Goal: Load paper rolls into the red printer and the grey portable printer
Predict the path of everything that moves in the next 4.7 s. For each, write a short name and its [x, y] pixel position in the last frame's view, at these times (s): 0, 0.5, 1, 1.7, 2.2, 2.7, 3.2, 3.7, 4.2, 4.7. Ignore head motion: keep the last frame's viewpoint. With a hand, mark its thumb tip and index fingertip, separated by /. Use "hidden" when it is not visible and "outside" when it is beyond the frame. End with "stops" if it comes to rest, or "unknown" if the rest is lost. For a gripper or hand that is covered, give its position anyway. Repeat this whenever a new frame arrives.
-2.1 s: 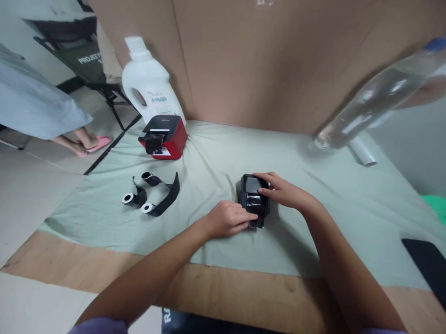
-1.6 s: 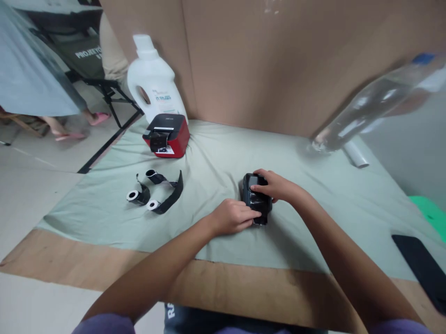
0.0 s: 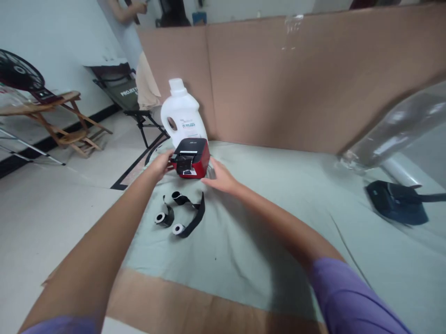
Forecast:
red printer with black lid: [192, 159] [220, 157] [300, 217] [292, 218] [295, 219] [295, 220] [293, 219] [295, 220] [295, 219] [294, 213]
left hand: [175, 148]/[177, 152] [206, 158]/[209, 147] [285, 230]/[273, 202] [277, 230]/[271, 206] [282, 243]/[289, 238] [285, 245]/[283, 226] [279, 226]/[278, 216] [274, 239]/[280, 231] [290, 255]/[299, 246] [292, 257]/[300, 248]

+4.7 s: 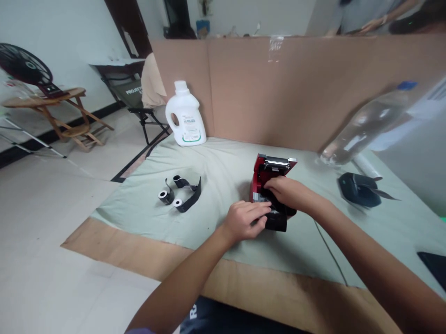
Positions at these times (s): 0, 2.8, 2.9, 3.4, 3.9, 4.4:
black paper roll with white ends: [165, 197] [184, 175] [214, 172] [271, 177] [275, 189] [270, 189]
black paper roll with white ends: [272, 194] [196, 166] stops
left hand: [265, 218]/[273, 213] [232, 182]/[240, 193] [225, 185]/[238, 195] [261, 219]/[260, 199] [282, 243]/[287, 219] [264, 222]/[279, 210]
right hand: [273, 190]/[266, 195] [181, 178]/[186, 175] [215, 174]/[216, 175] [269, 183]/[274, 176] [275, 191]/[268, 190] [272, 188]/[266, 185]

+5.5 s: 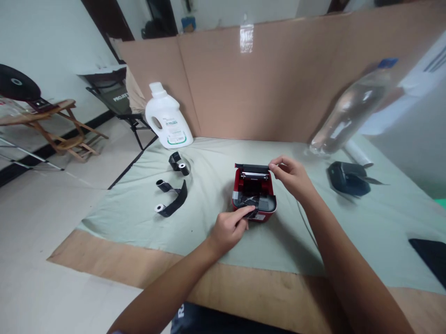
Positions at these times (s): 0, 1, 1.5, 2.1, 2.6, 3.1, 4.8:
black paper roll with white ends: [183, 169] [183, 169] [183, 169] [181, 168] [160, 188] [130, 216] [130, 218]
left hand: [242, 217]/[254, 207] [243, 221]/[255, 215] [231, 197]/[233, 189] [188, 167]/[184, 167] unknown
right hand: [268, 166]/[271, 171] [273, 175]/[273, 174] [269, 187]/[268, 173] stops

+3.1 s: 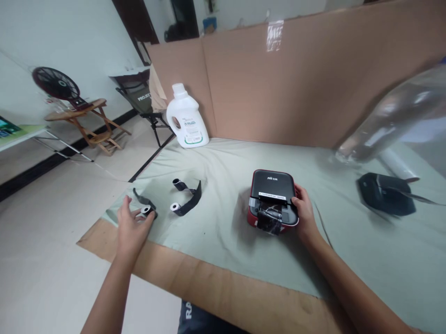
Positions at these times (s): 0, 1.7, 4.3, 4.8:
grey portable printer: [385, 195] [385, 195] [390, 196] [339, 192]
red printer with black lid: [272, 200] [272, 201] [188, 155] [188, 155]
left hand: [156, 211]/[130, 194] [256, 196]/[251, 193] [235, 253]/[250, 234] [235, 253]/[249, 235]
right hand: [291, 198]/[289, 184] [289, 197]/[289, 185] [370, 164]/[392, 169] [318, 184]/[333, 176]

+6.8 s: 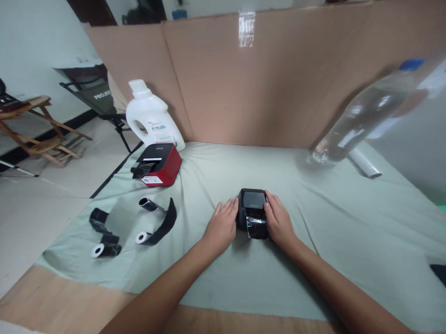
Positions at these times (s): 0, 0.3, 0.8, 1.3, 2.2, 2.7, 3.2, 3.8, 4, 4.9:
black paper roll with shiny tail: hidden hidden hidden hidden hidden hidden hidden [252, 200] [254, 198] [89, 221]
right hand: [266, 202]/[261, 191] [267, 203]/[261, 190] [266, 204]/[263, 190] [266, 204]/[263, 190] [267, 207]/[264, 191] [267, 205]/[264, 191] [270, 202]/[264, 198] [260, 197]/[257, 195] [259, 203]/[257, 199] [74, 229]/[84, 215]

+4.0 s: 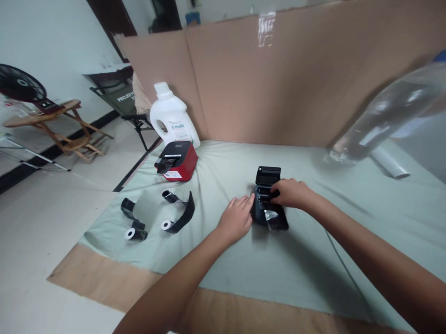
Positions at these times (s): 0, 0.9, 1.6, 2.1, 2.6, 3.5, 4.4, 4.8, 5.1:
black paper roll with long tail: [169, 226] hidden hidden [177, 222] [258, 195] [265, 192] [267, 199] hidden hidden
black paper roll with shiny tail: [268, 195] [128, 206] [150, 213] [145, 216] stops
left hand: [249, 214]/[254, 196] [251, 213]/[254, 196] [250, 213]/[252, 195] [250, 212]/[253, 195] [255, 216]/[244, 190] [271, 232]/[275, 230] [277, 243]/[277, 245] [277, 244]/[278, 245] [274, 240]/[282, 238]
right hand: [273, 200]/[270, 196] [121, 211]/[127, 200] [134, 221]/[143, 212] [177, 227]/[175, 223] [260, 199]/[254, 193] [269, 191]/[264, 189] [279, 193]/[275, 191] [273, 197]/[271, 188] [272, 196]/[270, 188]

